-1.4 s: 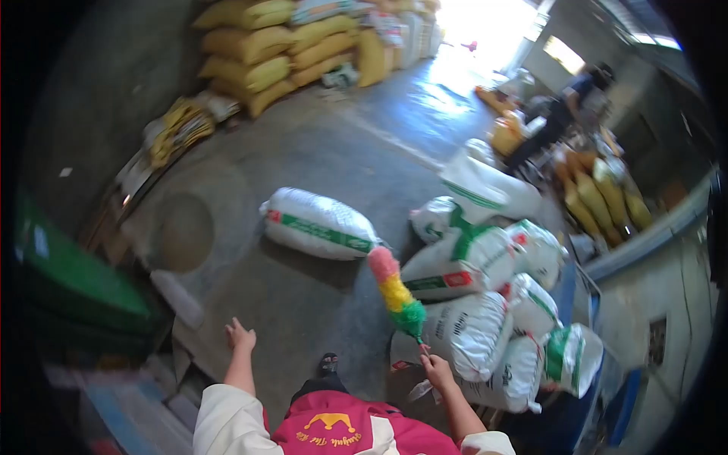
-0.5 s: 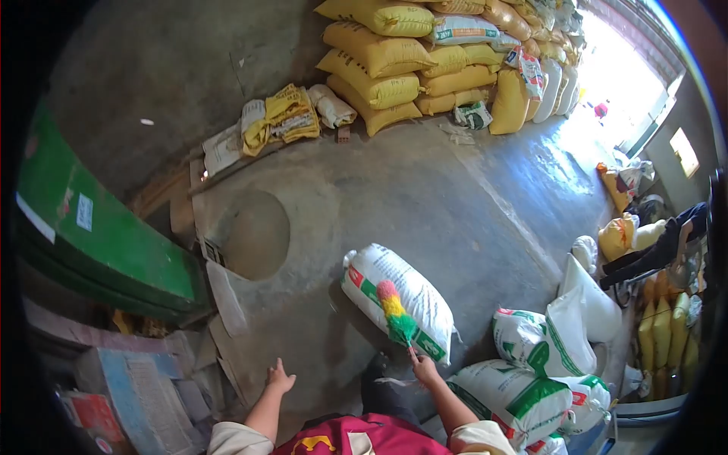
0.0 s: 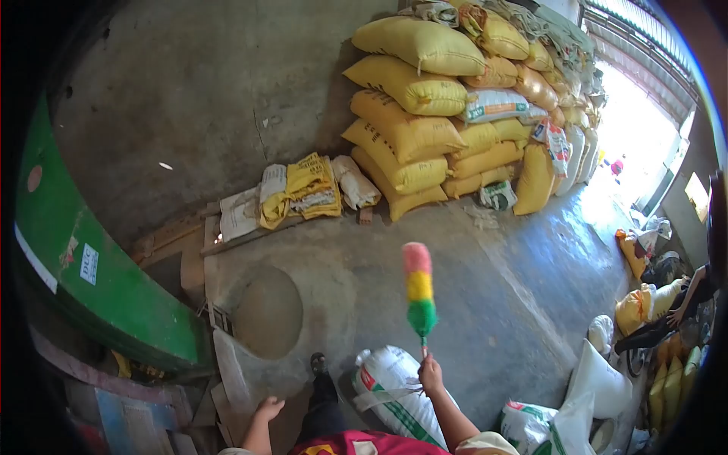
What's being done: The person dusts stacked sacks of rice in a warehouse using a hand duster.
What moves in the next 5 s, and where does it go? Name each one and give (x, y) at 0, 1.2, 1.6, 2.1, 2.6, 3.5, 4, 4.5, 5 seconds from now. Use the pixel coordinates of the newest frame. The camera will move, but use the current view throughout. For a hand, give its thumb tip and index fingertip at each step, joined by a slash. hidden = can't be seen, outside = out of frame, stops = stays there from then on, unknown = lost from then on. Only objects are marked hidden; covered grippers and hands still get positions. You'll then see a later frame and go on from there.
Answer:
pink, yellow and green feather duster: (420, 287) (432, 51) (482, 57) (497, 90) (501, 81) (517, 79) (519, 87) (490, 114) (480, 125)
left hand: (284, 403)/(276, 401) (388, 167)/(377, 169) (384, 122)/(377, 129) (440, 107)/(428, 91) (433, 115)/(425, 93) (431, 116)/(421, 94) (437, 114)/(424, 93) unknown
right hand: (430, 353)/(421, 367) (460, 85)/(464, 88) (484, 89)/(484, 93) (495, 114)/(495, 119) (508, 105)/(508, 109) (521, 102)/(520, 106) (518, 108)/(517, 112) (506, 134)/(506, 138) (502, 142)/(503, 146)

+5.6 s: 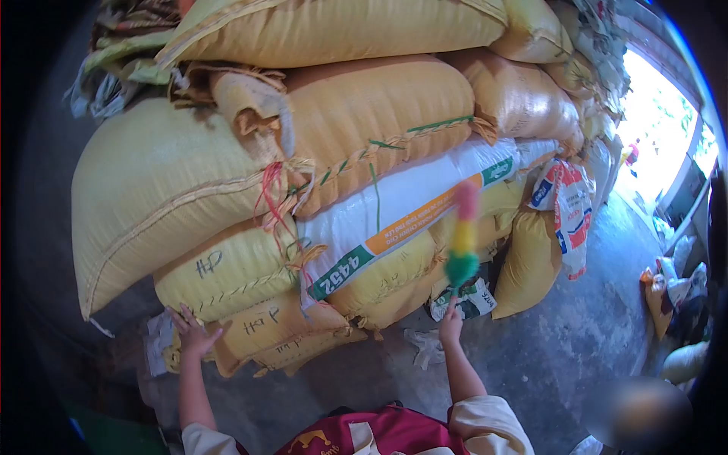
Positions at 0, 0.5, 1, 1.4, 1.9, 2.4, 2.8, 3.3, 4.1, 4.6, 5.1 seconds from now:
pink, yellow and green feather duster: (463, 237) (478, 225) (374, 266) (497, 200) (524, 203) (484, 210) (481, 201) (529, 201) (533, 194) (527, 186) (501, 219)
left hand: (219, 333)/(178, 304) (229, 325)/(191, 302) (320, 303)/(299, 266) (341, 283)/(318, 252) (343, 259)/(322, 241) (353, 261)/(324, 241) (348, 262)/(321, 244) stops
right hand: (444, 306)/(444, 315) (463, 292)/(458, 302) (432, 309)/(431, 309) (492, 258)/(487, 264) (510, 242)/(501, 253) (492, 260)/(491, 267) (491, 251)/(487, 257) (509, 239)/(502, 242) (525, 235)/(517, 242) (527, 230)/(520, 239) (497, 258)/(489, 270)

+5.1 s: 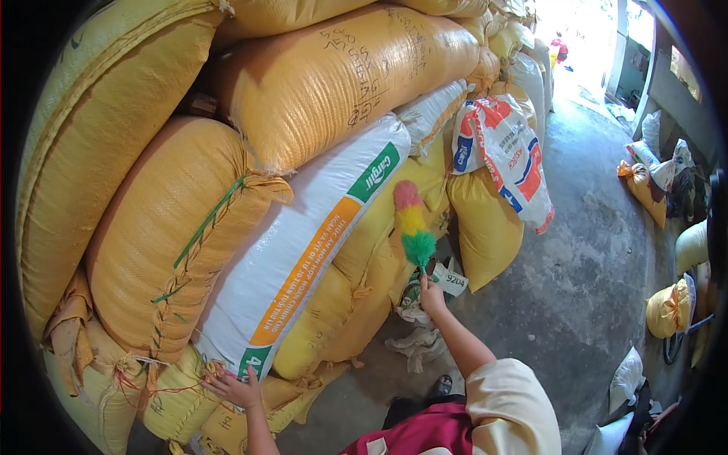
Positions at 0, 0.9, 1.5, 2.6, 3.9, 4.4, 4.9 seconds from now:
pink, yellow and green feather duster: (412, 222) (347, 265) (368, 284) (456, 189) (448, 228) (439, 227) (382, 320)
left hand: (245, 366)/(212, 365) (248, 366)/(214, 366) (248, 365)/(215, 366) (307, 250)/(277, 233) (311, 240)/(288, 225) (295, 253)/(276, 237) (300, 250)/(278, 235)
right hand: (422, 275)/(420, 289) (388, 297)/(387, 292) (419, 329)/(424, 331) (476, 236)/(477, 241) (452, 259)/(446, 274) (443, 269)/(440, 281) (427, 338)/(430, 342)

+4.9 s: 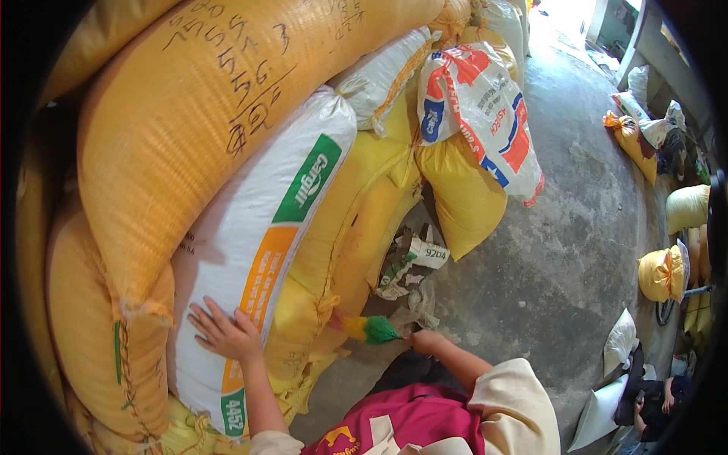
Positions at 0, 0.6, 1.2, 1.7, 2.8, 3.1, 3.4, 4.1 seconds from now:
pink, yellow and green feather duster: (356, 328) (373, 269) (369, 274) (408, 239) (393, 241) (435, 225) (463, 205) (519, 216)
left hand: (234, 307)/(205, 297) (234, 310)/(205, 299) (294, 319)/(263, 310) (318, 307)/(304, 295) (333, 301)/(316, 289) (333, 301)/(317, 291) (334, 301)/(318, 290) (474, 159)/(470, 147)
right hand: (407, 343)/(411, 344) (431, 289)/(431, 287) (416, 306)/(419, 308) (414, 288)/(414, 289) (403, 287)/(403, 290) (437, 274)/(435, 280) (469, 258)/(468, 258) (518, 238)/(510, 250)

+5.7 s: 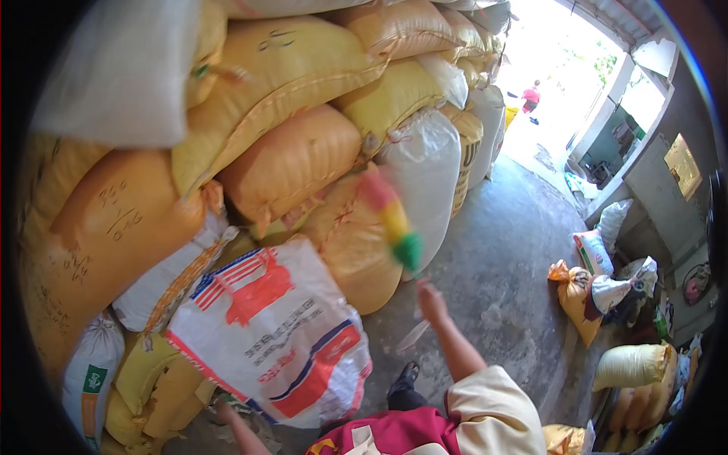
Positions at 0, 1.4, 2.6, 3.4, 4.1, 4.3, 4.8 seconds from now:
pink, yellow and green feather duster: (394, 221) (438, 158) (464, 181) (473, 195) (477, 181) (459, 174) (472, 172)
left hand: (218, 393)/(218, 391) (416, 196)/(398, 175) (423, 141)/(420, 129) stops
right hand: (424, 287)/(423, 288) (473, 196)/(472, 200) (466, 210)/(465, 217) (473, 224)/(472, 232) (479, 212)/(477, 219) (474, 206)/(471, 210) (477, 206)/(473, 211)

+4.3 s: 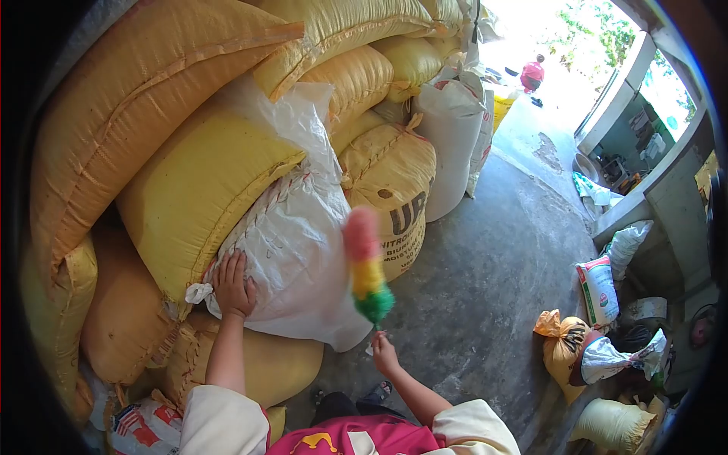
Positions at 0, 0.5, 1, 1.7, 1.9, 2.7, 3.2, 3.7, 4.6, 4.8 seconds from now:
pink, yellow and green feather duster: (367, 273) (392, 266) (393, 288) (365, 249) (329, 271) (420, 222) (223, 225) (209, 230) (258, 208) (249, 215)
left hand: (249, 279)/(241, 255) (248, 280)/(241, 255) (248, 280)/(240, 255) (247, 281)/(239, 256) (247, 281)/(239, 257) (244, 283)/(236, 259) (233, 312)/(219, 288) (163, 290)/(137, 270) (165, 290)/(142, 270) unknown
right hand: (379, 337)/(378, 337) (385, 337)/(382, 339) (387, 345)/(384, 352) (389, 320)/(391, 323) (382, 322)/(384, 322) (412, 308)/(408, 318) (305, 269)/(312, 269) (276, 292)/(280, 291) (294, 306)/(298, 307) (298, 301)/(303, 300)

